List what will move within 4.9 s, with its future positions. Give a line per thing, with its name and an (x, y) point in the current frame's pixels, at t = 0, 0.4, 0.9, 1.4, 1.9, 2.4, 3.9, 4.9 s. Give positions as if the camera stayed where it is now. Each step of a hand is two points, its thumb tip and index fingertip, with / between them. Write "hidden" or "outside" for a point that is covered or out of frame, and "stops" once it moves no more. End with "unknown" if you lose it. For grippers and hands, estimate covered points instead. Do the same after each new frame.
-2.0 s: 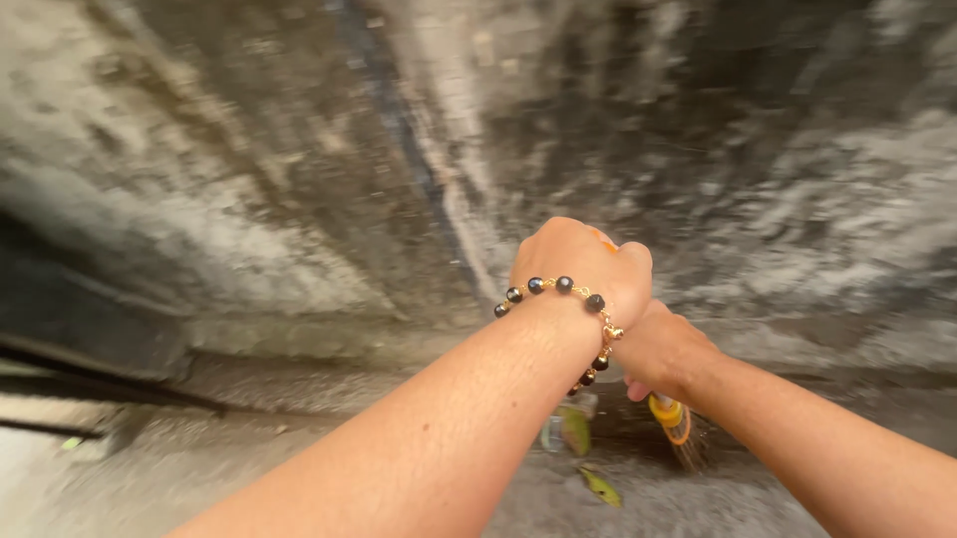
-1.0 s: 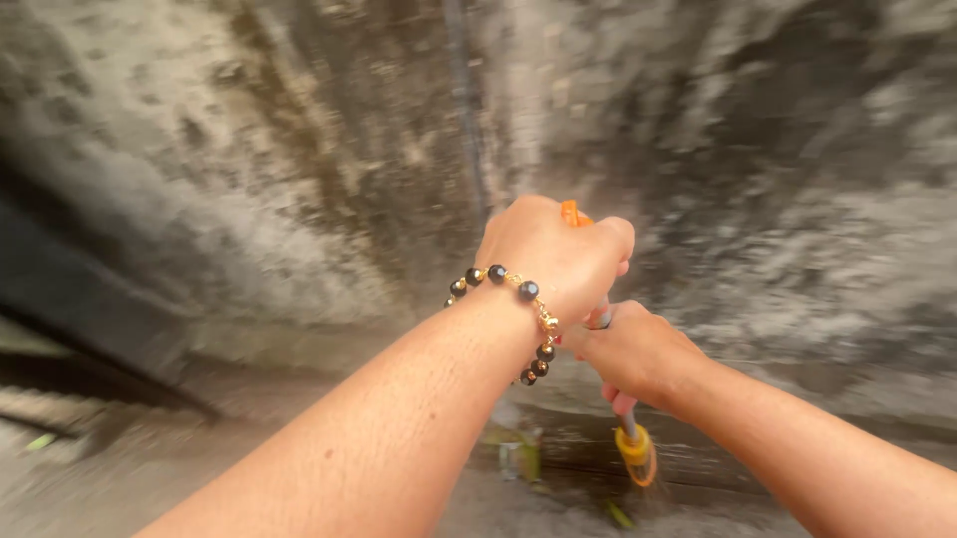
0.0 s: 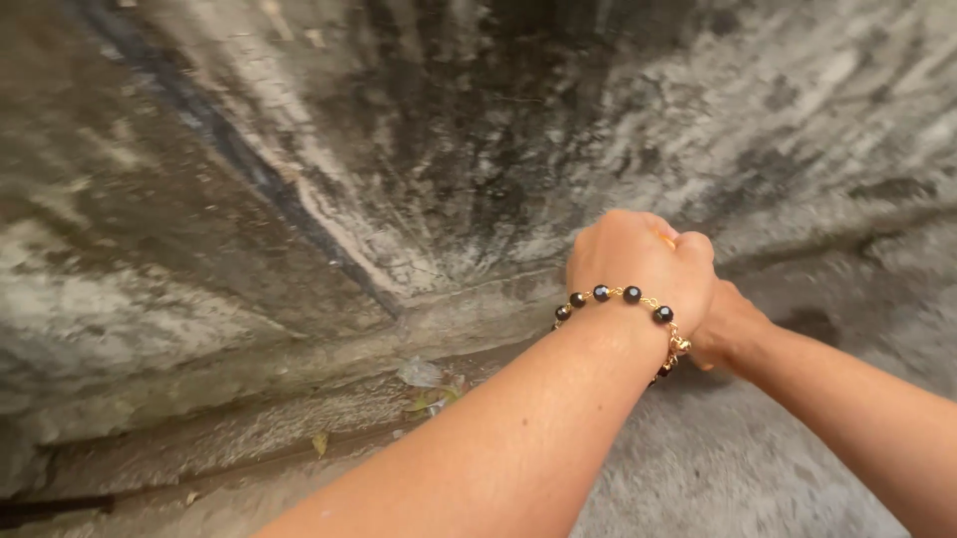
stick broom with orange-capped handle: (688, 306) (549, 365) (462, 396) (416, 445) outside outside outside outside
left hand: (684, 244)/(677, 249) (515, 242)/(518, 261) (415, 255)/(410, 284) (221, 210)/(258, 285) outside unknown
right hand: (632, 318)/(653, 298) (491, 324)/(514, 327) (422, 348)/(458, 361) (369, 357)/(443, 369) (26, 515)/(112, 487) outside outside outside

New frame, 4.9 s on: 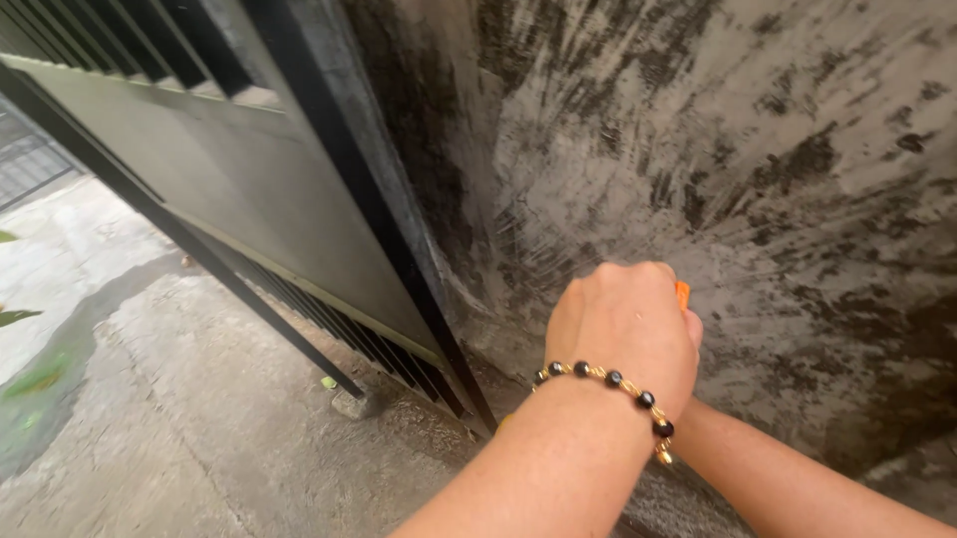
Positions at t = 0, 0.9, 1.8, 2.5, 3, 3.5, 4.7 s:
stick broom with orange-capped handle: (673, 306) (612, 458) outside outside (785, 526) outside outside
left hand: (685, 318)/(661, 320) (832, 473)/(795, 454) unknown
right hand: (591, 334)/(604, 341) (667, 421)/(670, 432) outside (834, 468)/(806, 467) (775, 500)/(743, 493) outside outside

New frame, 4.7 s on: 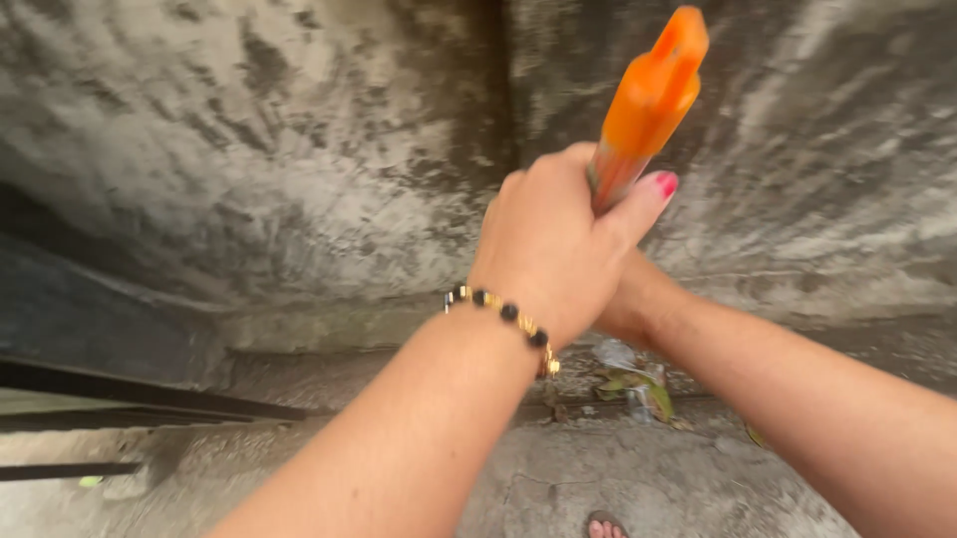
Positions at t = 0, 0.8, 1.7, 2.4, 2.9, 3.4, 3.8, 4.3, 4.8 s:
stick broom with orange-capped handle: (606, 202) (370, 318) (412, 338) (607, 315) (548, 321) (429, 326) (524, 344) (743, 320) outside
left hand: (666, 181)/(621, 193) (369, 328)/(394, 316) (381, 353)/(380, 338) (571, 312)/(583, 319) (519, 317)/(527, 327) (416, 323)/(427, 330) (505, 330)/(518, 340) (694, 304)/(710, 318) (886, 308)/(910, 330)
right hand: (512, 295)/(505, 273) (325, 303)/(341, 310) (371, 361)/(376, 360) (630, 301)/(614, 297) (580, 291)/(562, 293) (426, 312)/(423, 309) (544, 337)/(536, 328) (820, 316)/(802, 305) outside

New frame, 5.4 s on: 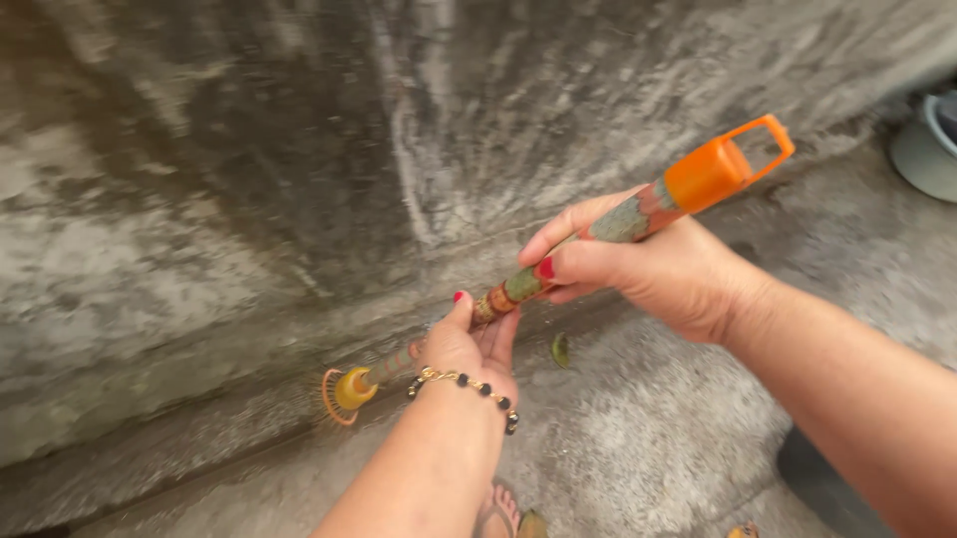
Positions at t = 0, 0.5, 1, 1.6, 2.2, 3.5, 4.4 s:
stick broom with orange-capped handle: (499, 302) (227, 411) (222, 422) (442, 348) (656, 268) (239, 433) (527, 315)
left hand: (461, 294)/(470, 305) (213, 399)/(224, 403) (215, 408)/(240, 406) (417, 335)/(438, 339) (606, 269)/(624, 278) (229, 414)/(252, 416) (500, 304)/(515, 311)
right hand: (554, 261)/(533, 259) (240, 390)/(226, 381) (206, 431)/(199, 415) (472, 341)/(459, 327) (731, 235)/(705, 235) (217, 442)/(211, 433) (564, 303)/(552, 294)

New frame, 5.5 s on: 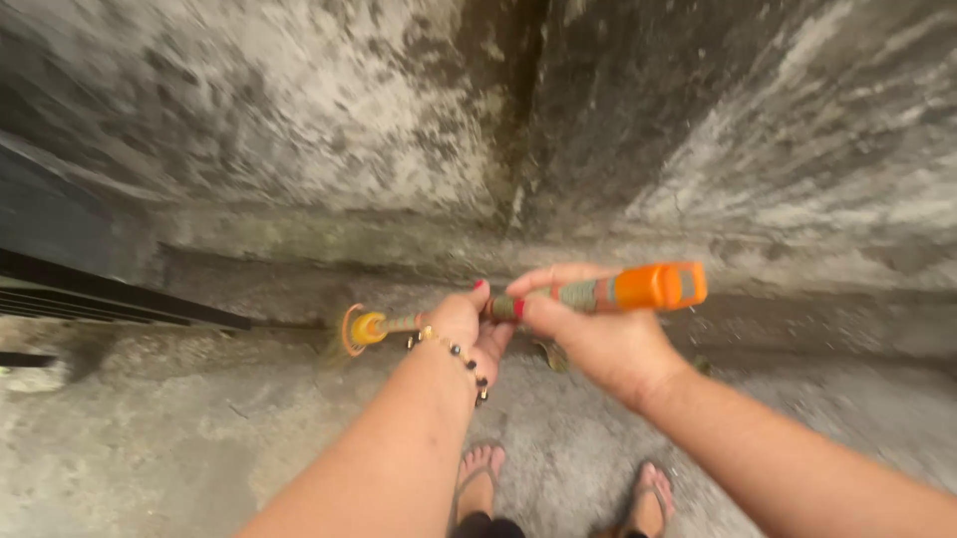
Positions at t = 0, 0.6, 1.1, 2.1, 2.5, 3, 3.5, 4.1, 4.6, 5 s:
stick broom with orange-capped handle: (498, 308) (684, 325) (933, 346) (525, 314) (683, 348) (948, 378) outside (854, 326) outside outside
left hand: (482, 286)/(488, 293) (654, 296)/(667, 307) (877, 313)/(893, 327) (510, 290)/(520, 298) (655, 327)/(661, 335) (888, 347)/(869, 358) (955, 329)/outside (774, 296)/(784, 304) (894, 327)/(908, 344) outside
right hand: (527, 313)/(518, 298) (740, 326)/(723, 314) outside (557, 316)/(548, 302) (741, 359)/(725, 343) outside outside outside/(947, 311) outside outside

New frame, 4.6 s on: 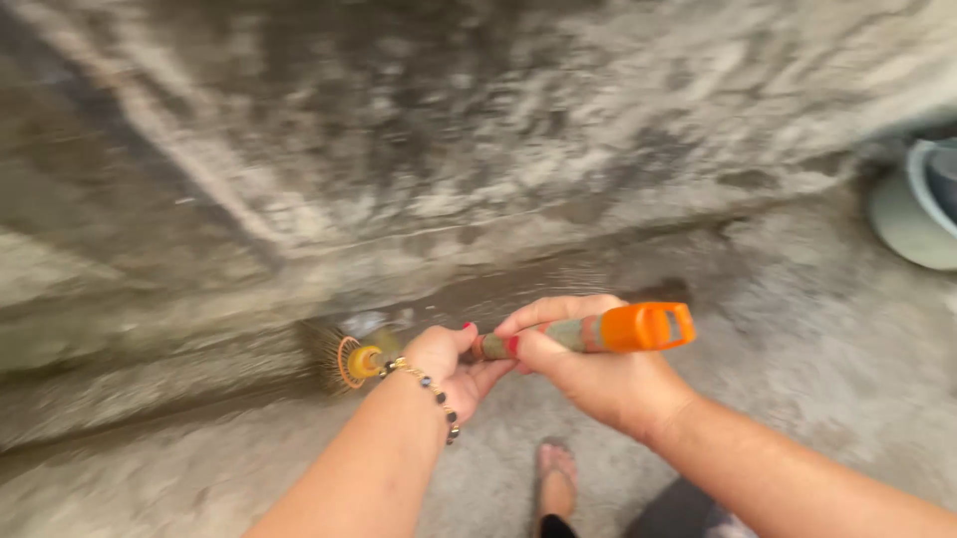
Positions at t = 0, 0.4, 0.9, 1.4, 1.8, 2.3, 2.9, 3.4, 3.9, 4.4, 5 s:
stick broom with orange-capped handle: (490, 347) (605, 356) (536, 304) (439, 329) (528, 331) (643, 332) (488, 299) (504, 330) (601, 316) (637, 305) (446, 269)
left hand: (472, 327)/(490, 338) (577, 333)/(594, 345) (500, 291)/(530, 299) (417, 319)/(434, 322) (502, 312)/(515, 323) (612, 312)/(624, 326) (467, 287)/(486, 287) (486, 313)/(493, 320) (578, 302)/(581, 311) (613, 288)/(618, 298) (433, 252)/(449, 255)
right hand: (521, 346)/(505, 341) (650, 355)/(631, 348) (581, 283)/(556, 288) (466, 315)/(453, 314) (559, 325)/(550, 322) (692, 323)/(673, 321) (517, 270)/(503, 276) (542, 317)/(520, 307) (644, 309)/(628, 300) (695, 302)/(672, 290) (484, 246)/(464, 244)

